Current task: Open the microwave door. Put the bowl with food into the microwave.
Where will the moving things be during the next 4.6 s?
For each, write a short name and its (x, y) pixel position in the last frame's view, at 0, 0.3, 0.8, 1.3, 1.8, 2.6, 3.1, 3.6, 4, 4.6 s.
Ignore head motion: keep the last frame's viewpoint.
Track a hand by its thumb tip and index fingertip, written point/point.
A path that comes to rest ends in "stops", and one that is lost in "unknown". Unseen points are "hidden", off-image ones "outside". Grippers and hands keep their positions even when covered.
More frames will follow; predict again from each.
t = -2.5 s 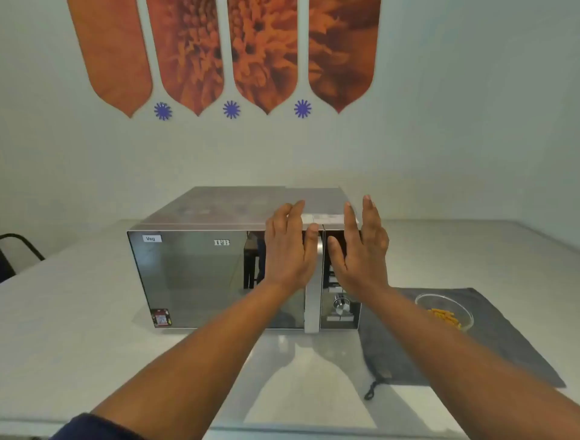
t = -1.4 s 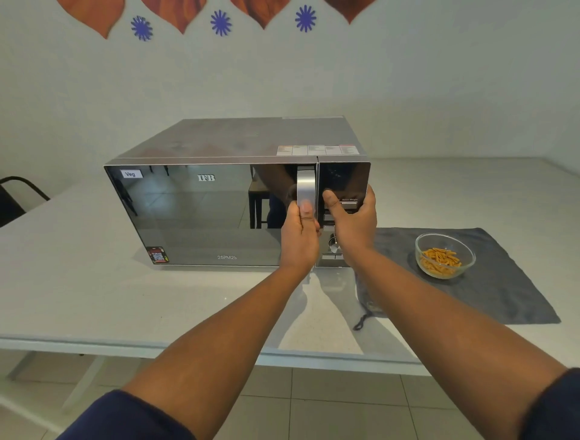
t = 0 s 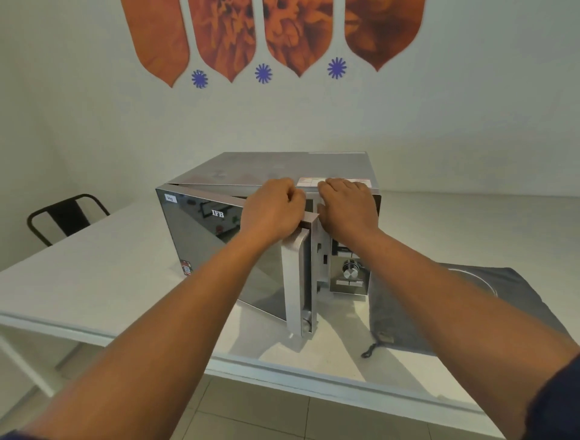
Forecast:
mirrored microwave door: (231, 259) (223, 270) (178, 299) (148, 307) (110, 295) (102, 294) stops
glass bowl of orange snacks: (471, 286) (471, 286) (471, 286) (471, 286) (471, 286) (471, 286) (471, 286) (471, 286) (463, 287) (434, 312)
left hand: (299, 188)/(293, 204) (252, 209)/(253, 209) (171, 213)/(162, 198) (148, 227)/(154, 215) (136, 216)/(143, 213) (207, 201)/(217, 176) (405, 195)/(416, 171) (433, 260)/(436, 258) (438, 271)/(447, 268) (406, 286)/(414, 282)
right hand: (324, 206)/(324, 189) (317, 203)/(322, 192) (299, 206)/(301, 183) (293, 208)/(297, 186) (291, 206)/(297, 187) (298, 207)/(302, 181) (446, 212)/(449, 187) (499, 276)/(491, 274) (490, 282)/(483, 277) (463, 298)/(458, 293)

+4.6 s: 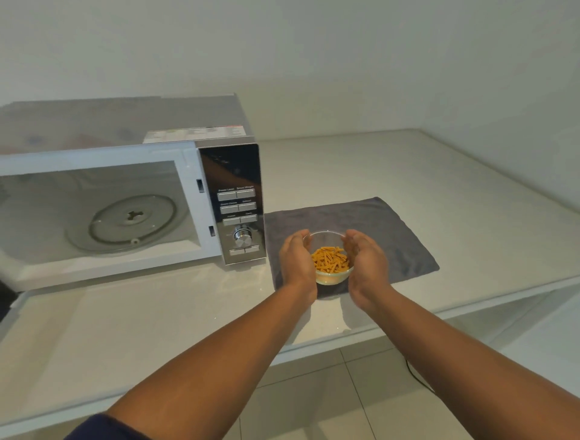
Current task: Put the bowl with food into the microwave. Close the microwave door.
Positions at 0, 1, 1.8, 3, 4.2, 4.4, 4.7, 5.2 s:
mirrored microwave door: (5, 299) (5, 299) (5, 299) (5, 299) outside outside (31, 318) (83, 261)
glass bowl of orange snacks: (330, 259) (132, 269) (118, 205) (120, 207) (120, 207) (120, 207) (120, 207) hidden
left hand: (301, 238)/(308, 232) (98, 254)/(110, 241) (99, 188)/(106, 184) (61, 196)/(73, 197) outside outside (0, 188)/outside (65, 152)/(26, 135)
right hand: (351, 236)/(346, 232) (164, 239)/(159, 230) (139, 188)/(129, 183) (133, 192)/(128, 180) (170, 172)/(173, 144) (170, 169)/(174, 144) (172, 160)/(177, 149) (179, 139)/(176, 146)

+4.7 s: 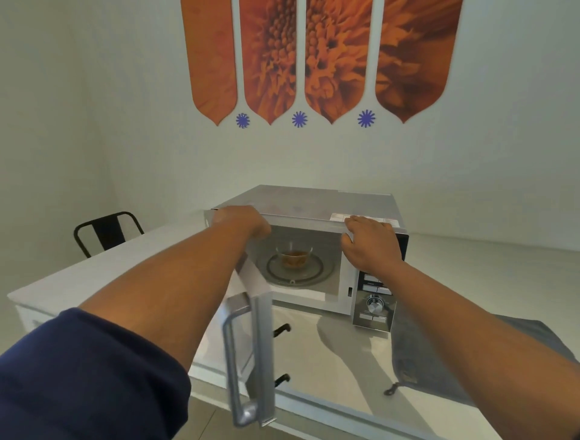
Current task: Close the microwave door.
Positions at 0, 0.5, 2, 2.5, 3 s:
mirrored microwave door: (240, 304) (271, 282) (273, 264) stops
left hand: (263, 229)/(249, 229) (292, 217)/(275, 205) (342, 226)/(345, 211) (342, 225)/(345, 209) (341, 222)/(343, 204)
right hand: (346, 234)/(349, 227) (355, 222)/(349, 225) (352, 228)/(354, 218) (353, 226)/(356, 216) (354, 227)/(360, 213)

